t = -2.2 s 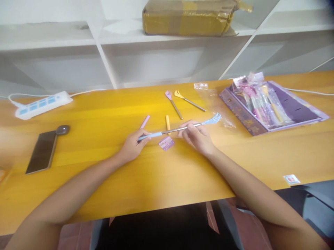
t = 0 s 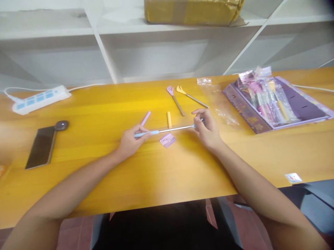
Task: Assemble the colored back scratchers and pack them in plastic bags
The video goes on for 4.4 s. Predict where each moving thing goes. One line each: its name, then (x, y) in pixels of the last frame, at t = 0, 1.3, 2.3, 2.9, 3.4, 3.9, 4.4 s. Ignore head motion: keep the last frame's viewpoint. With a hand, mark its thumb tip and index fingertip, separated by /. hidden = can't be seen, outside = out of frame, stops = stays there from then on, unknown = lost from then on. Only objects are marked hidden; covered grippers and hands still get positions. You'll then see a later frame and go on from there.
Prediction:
blue telescopic back scratcher: (172, 129) (168, 144) (159, 103) (155, 112) (149, 100) (166, 64) (180, 51)
left hand: (151, 134)/(146, 135) (160, 148)/(153, 146) (139, 116)/(128, 116) (127, 111)/(130, 121) (115, 103)/(118, 112) (3, 73)/outside outside
right hand: (195, 117)/(192, 115) (182, 132)/(180, 130) (185, 107)/(183, 108) (174, 111)/(175, 117) (179, 92)/(170, 97) (302, 34)/(276, 50) unknown

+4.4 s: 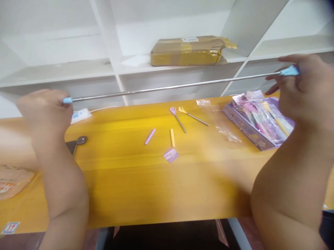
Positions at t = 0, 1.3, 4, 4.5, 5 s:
blue telescopic back scratcher: (177, 86) (154, 124) (195, 80) (187, 86) (180, 92)
left hand: (63, 104)/(61, 110) (134, 127)/(135, 131) (70, 98)/(66, 107) unknown

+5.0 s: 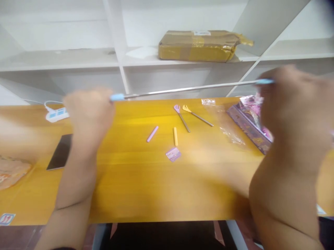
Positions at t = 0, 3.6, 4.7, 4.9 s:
blue telescopic back scratcher: (190, 88) (176, 95) (164, 146) (162, 143)
left hand: (103, 105)/(107, 111) (122, 106)/(123, 112) (163, 154)/(156, 159) (157, 153)/(158, 158)

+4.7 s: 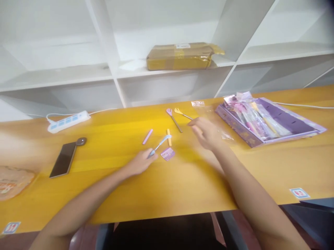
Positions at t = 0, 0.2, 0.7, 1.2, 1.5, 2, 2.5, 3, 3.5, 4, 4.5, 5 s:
blue telescopic back scratcher: (158, 147) (156, 144) (157, 146) (158, 147) (157, 145) (162, 150) (161, 151) (196, 134) (172, 152) (171, 153) (169, 153) (166, 154)
clear plastic bag: (219, 123) (219, 123) (214, 121) (216, 119) (219, 112) (143, 149) (151, 154) (140, 143) (127, 145) (134, 146) (137, 144) (139, 145)
left hand: (158, 155)/(151, 160) (152, 154)/(154, 158) (153, 154)/(156, 158) (153, 154)/(156, 158) (154, 154)/(156, 151) (163, 175)/(165, 167) (160, 163)/(160, 169) (153, 155)/(153, 159) (148, 148)/(142, 153) (151, 149)/(145, 153) (153, 151)/(149, 150) (153, 152)/(152, 151)
right hand: (191, 126)/(187, 127) (220, 118)/(220, 116) (219, 127)/(230, 126) (225, 126)/(230, 126) (225, 119)/(227, 116) (156, 166)/(154, 160) (166, 144)/(168, 150) (197, 121)/(194, 132) (170, 151)/(171, 160) (169, 152)/(169, 161) (167, 153)/(168, 162) (164, 155)/(164, 154)

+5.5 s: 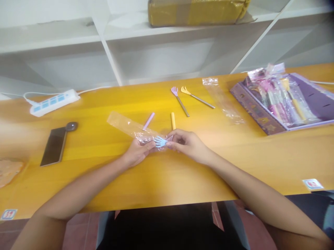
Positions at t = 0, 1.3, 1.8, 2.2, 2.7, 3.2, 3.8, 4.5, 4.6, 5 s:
blue telescopic back scratcher: (169, 143) (147, 132) (148, 133) (147, 131) (149, 131) (141, 134) (139, 136) (138, 127) (139, 127) (144, 129)
clear plastic bag: (138, 130) (126, 126) (130, 127) (130, 127) (129, 127) (131, 129) (133, 130) (138, 128) (139, 128) (139, 122)
left hand: (156, 142)/(159, 141) (145, 130)/(146, 133) (146, 130)/(149, 133) (146, 131)/(151, 134) (150, 134)/(156, 136) (151, 137)/(160, 141) (165, 156)/(166, 158) (152, 137)/(153, 141) (153, 138)/(154, 144) (161, 148)/(160, 154)
right hand: (165, 144)/(167, 140) (170, 140)/(169, 136) (172, 143)/(172, 140) (172, 141)/(176, 140) (173, 139)/(180, 137) (166, 148)/(169, 145) (163, 155)/(162, 147) (168, 150)/(159, 143) (167, 150)/(162, 147) (164, 153)/(162, 153)

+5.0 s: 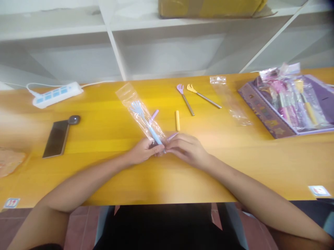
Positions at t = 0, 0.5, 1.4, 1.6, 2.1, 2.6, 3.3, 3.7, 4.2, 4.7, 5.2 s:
blue telescopic back scratcher: (148, 126) (149, 129) (157, 132) (159, 130) (162, 136) (167, 151) (164, 171) (161, 179) (161, 185) stops
clear plastic bag: (143, 118) (144, 121) (151, 121) (154, 122) (161, 133) (165, 146) (164, 173) (161, 181) (160, 183) (160, 182) (161, 186)
small purple label card: (172, 138) (172, 138) (172, 138) (172, 138) (172, 138) (172, 138) (174, 138) (174, 141) (174, 140) (173, 139) (176, 132)
left hand: (165, 146)/(163, 152) (168, 152)/(166, 155) (166, 156)/(165, 162) (166, 154)/(163, 161) (166, 159)/(160, 167) (157, 140)/(158, 142) (158, 137)/(159, 132) (159, 139)/(161, 129) (156, 134)/(158, 138) (156, 135)/(150, 132) (155, 136)/(160, 135)
right hand: (167, 151)/(165, 151) (167, 148)/(174, 142) (168, 154)/(164, 162) (169, 149)/(166, 160) (174, 146)/(170, 155) (165, 154)/(165, 154) (170, 151)/(171, 155) (177, 144)/(175, 136) (176, 142)/(177, 136) (179, 136)/(182, 137) (180, 131)/(179, 130)

